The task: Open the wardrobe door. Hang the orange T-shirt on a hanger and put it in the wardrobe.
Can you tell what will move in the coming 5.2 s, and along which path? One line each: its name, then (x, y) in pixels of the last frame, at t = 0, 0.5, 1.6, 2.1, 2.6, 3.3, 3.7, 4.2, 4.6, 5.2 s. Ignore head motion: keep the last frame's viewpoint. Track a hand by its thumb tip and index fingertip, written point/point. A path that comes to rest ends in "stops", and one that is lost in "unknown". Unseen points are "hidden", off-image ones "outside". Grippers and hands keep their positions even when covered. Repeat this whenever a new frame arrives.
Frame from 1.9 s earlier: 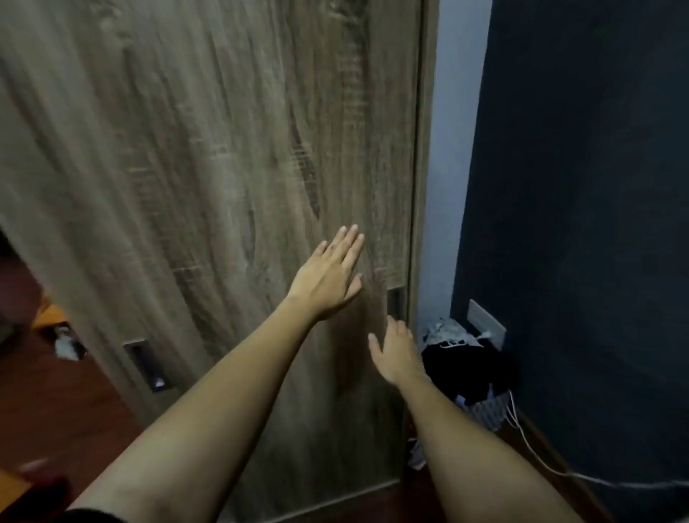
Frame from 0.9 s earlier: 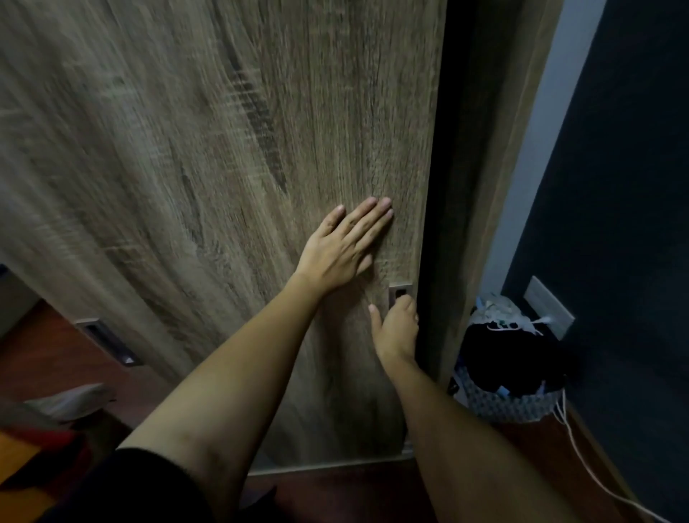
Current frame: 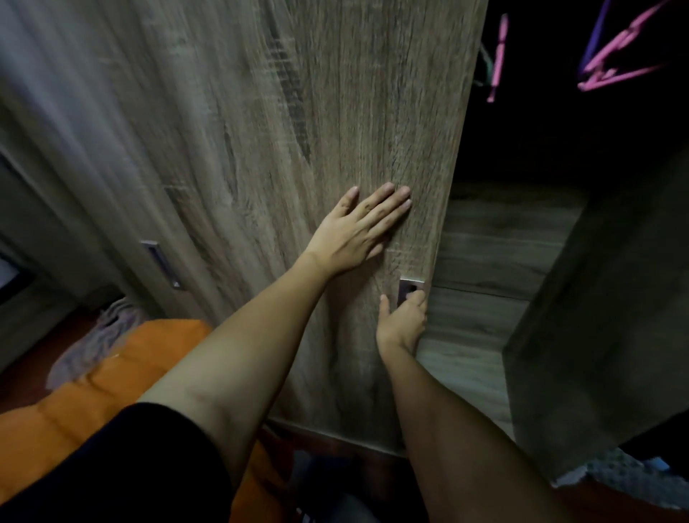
wooden sliding wardrobe door: (274, 183) (208, 179) (135, 124) stops
orange T-shirt: (113, 394) (113, 394) (113, 394) (89, 498) outside outside outside outside outside outside
left hand: (378, 237)/(399, 197) (305, 230)/(313, 191) (45, 410)/(8, 388) (48, 449)/(10, 418) (44, 353)/(52, 318) (303, 194)/(252, 186) (458, 360)/(427, 361) (456, 280)/(436, 264) (514, 258)/(494, 243) (669, 179)/(579, 201)
right hand: (381, 295)/(404, 296) (325, 287)/(339, 288) (139, 316)/(145, 312) (112, 311)/(120, 313) (41, 271)/(37, 282) (381, 188)/(330, 172) (632, 110)/(619, 77) outside outside outside

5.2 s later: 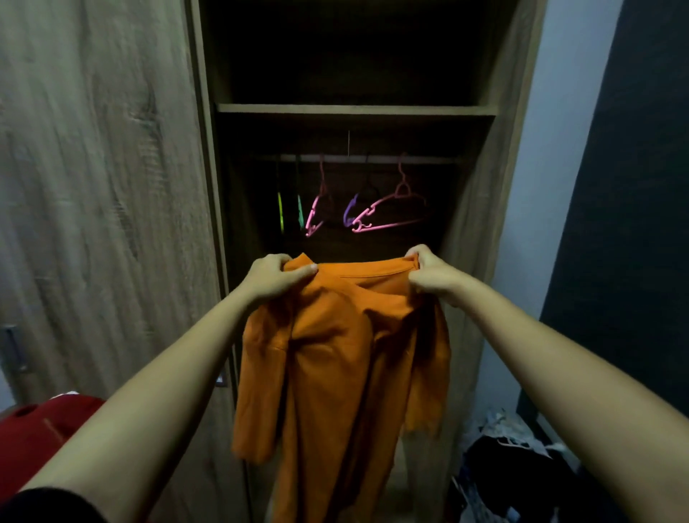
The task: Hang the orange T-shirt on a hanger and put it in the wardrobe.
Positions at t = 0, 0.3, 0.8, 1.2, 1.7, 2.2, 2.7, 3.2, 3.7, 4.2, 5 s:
orange T-shirt: (339, 372) (361, 374) (341, 339) (353, 309) (365, 297) (349, 317) (347, 368) (358, 352) (339, 342) (380, 342) (392, 371)
lime green hanger: (281, 209) (281, 209) (281, 209) (281, 209) (281, 199) (273, 199) (265, 287) (285, 297) (320, 267) (322, 254) (380, 275)
left hand: (317, 261)/(303, 271) (293, 234)/(290, 234) (272, 222)/(273, 229) (273, 201)/(260, 201) (283, 200)/(280, 206) (273, 213)/(268, 214) (227, 287)/(228, 294) (229, 301)/(236, 304) (269, 282)/(273, 282) (353, 311)/(344, 289) (325, 293)/(319, 297)
right hand: (404, 277)/(404, 258) (413, 273)/(402, 262) (393, 252)/(376, 236) (368, 247)/(355, 225) (381, 250)/(371, 226) (367, 260)/(360, 237) (367, 299)/(362, 282) (357, 291)/(340, 273) (338, 236)/(353, 239) (344, 223)/(353, 224) (400, 258)/(409, 261)

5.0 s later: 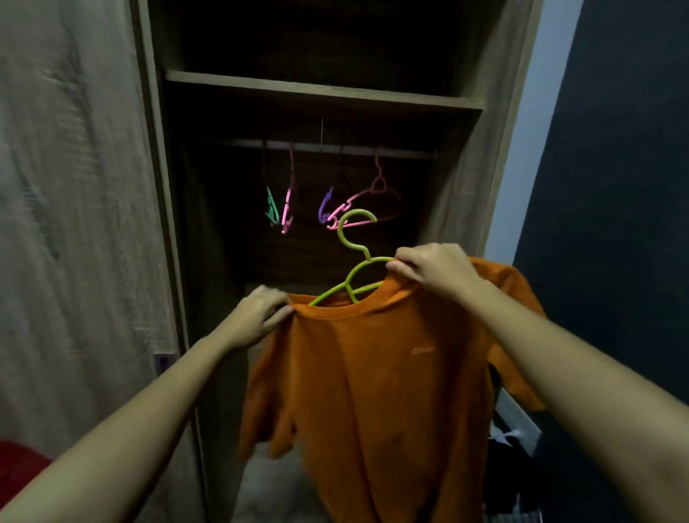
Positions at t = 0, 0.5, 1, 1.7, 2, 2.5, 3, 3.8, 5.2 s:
orange T-shirt: (388, 394) (347, 392) (337, 399) (319, 382) (312, 367) (300, 365) (327, 374) (334, 379) (239, 371)
lime green hanger: (366, 280) (363, 274) (352, 279) (334, 260) (327, 238) (297, 247) (352, 256) (355, 256) (280, 230)
left hand: (303, 302)/(294, 306) (294, 282)/(293, 293) (293, 280)/(292, 277) (271, 260)/(270, 257) (258, 235)/(260, 229) (234, 252)/(236, 249) (277, 261)/(272, 251) (281, 260)/(281, 257) (228, 258)/(227, 260)
right hand: (390, 262)/(396, 264) (386, 263)/(385, 270) (372, 291)/(374, 279) (404, 263)/(394, 273) (403, 274)/(403, 260) (439, 276)/(429, 264) (404, 263)/(398, 273) (405, 260)/(399, 272) (241, 244)/(260, 233)

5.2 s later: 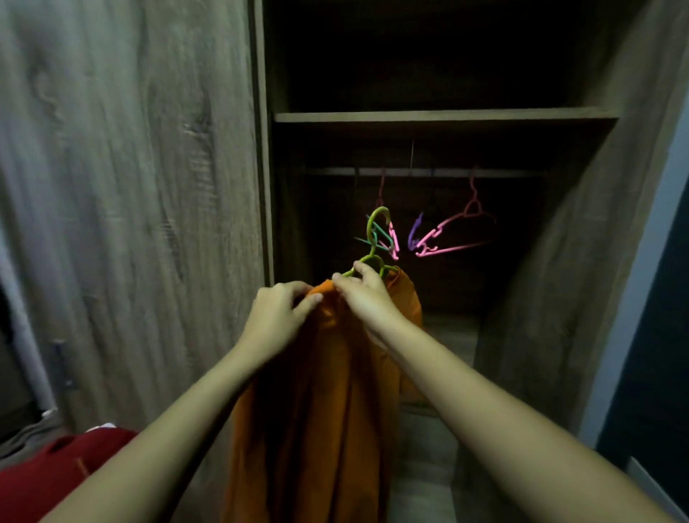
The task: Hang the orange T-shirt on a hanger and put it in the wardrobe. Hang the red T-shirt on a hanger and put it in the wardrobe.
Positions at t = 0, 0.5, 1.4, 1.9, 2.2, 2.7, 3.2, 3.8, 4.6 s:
orange T-shirt: (323, 399) (353, 371) (346, 288) (340, 304) (316, 314) stops
lime green hanger: (374, 262) (342, 251) (330, 189) (327, 195) (328, 190) hidden hidden hidden hidden
red collared T-shirt: (59, 469) (59, 469) (59, 469) (59, 469) (59, 469) (59, 469) (59, 469) outside (69, 469)
left hand: (322, 290)/(321, 291) (278, 226)/(254, 195) (268, 230)/(251, 199) (267, 232)/(250, 198) (262, 234)/(246, 203) (137, 363)/(126, 340) outside outside (168, 326)/(175, 302)
right hand: (334, 275)/(351, 263) (341, 263)/(345, 255) (333, 199)/(333, 197) (326, 207)/(334, 206) (313, 209)/(313, 199) (196, 316)/(196, 316) (68, 423)/(85, 415) (29, 417)/(11, 419) (187, 261)/(179, 253)

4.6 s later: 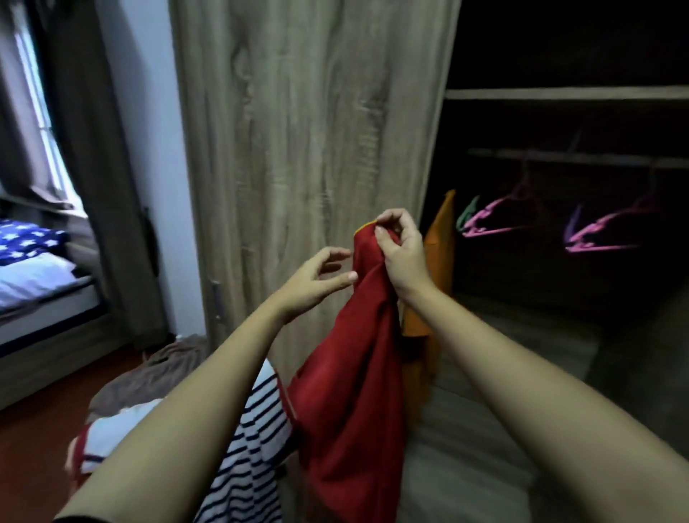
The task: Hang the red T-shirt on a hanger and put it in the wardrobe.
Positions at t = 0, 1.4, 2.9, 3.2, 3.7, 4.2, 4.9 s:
red collared T-shirt: (355, 388) (448, 420) (525, 404) (526, 394) (546, 413) (527, 398) (526, 396)
left hand: (364, 286)/(356, 265) (476, 256)/(485, 251) (436, 250)/(453, 248) (503, 247)/(479, 237) (473, 270)/(473, 252) (456, 256)/(473, 255) (466, 255)/(466, 257)
right hand: (383, 231)/(385, 223) (520, 339)/(512, 326) (668, 295)/(658, 282) outside outside outside (656, 285)/(613, 274)

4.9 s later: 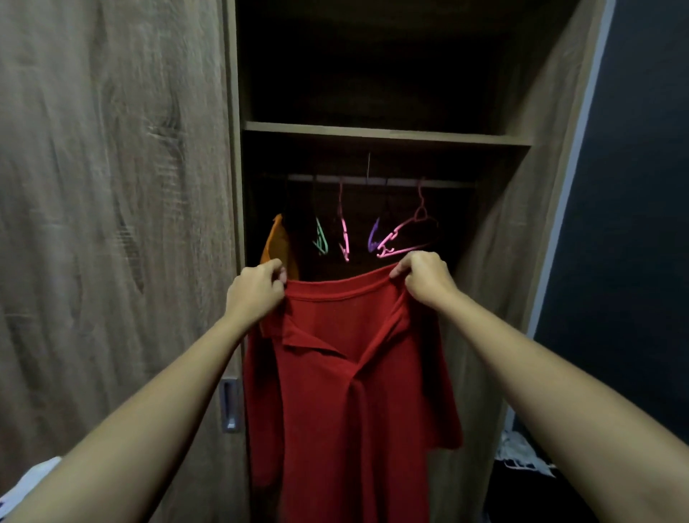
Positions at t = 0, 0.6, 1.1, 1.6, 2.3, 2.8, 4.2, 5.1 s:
red collared T-shirt: (353, 394) (389, 334) (379, 315) (369, 359) (358, 396) (349, 403) (408, 432) (379, 412)
mint green hanger: (320, 236) (336, 231) (335, 213) (329, 231) (232, 316) (296, 337) (401, 332) (386, 292)
left hand: (280, 278)/(280, 280) (316, 216)/(302, 222) (323, 222)/(320, 224) (318, 259)/(310, 263) (191, 346)/(173, 365) (282, 350)/(268, 361) (294, 373)/(319, 337) (318, 296)/(297, 295)
right hand: (415, 277)/(391, 273) (396, 255)/(376, 252) (397, 262)/(374, 257) (382, 291)/(365, 284) (380, 322)/(363, 296) (346, 317)/(323, 286) (447, 312)/(468, 312) (439, 282)/(449, 278)

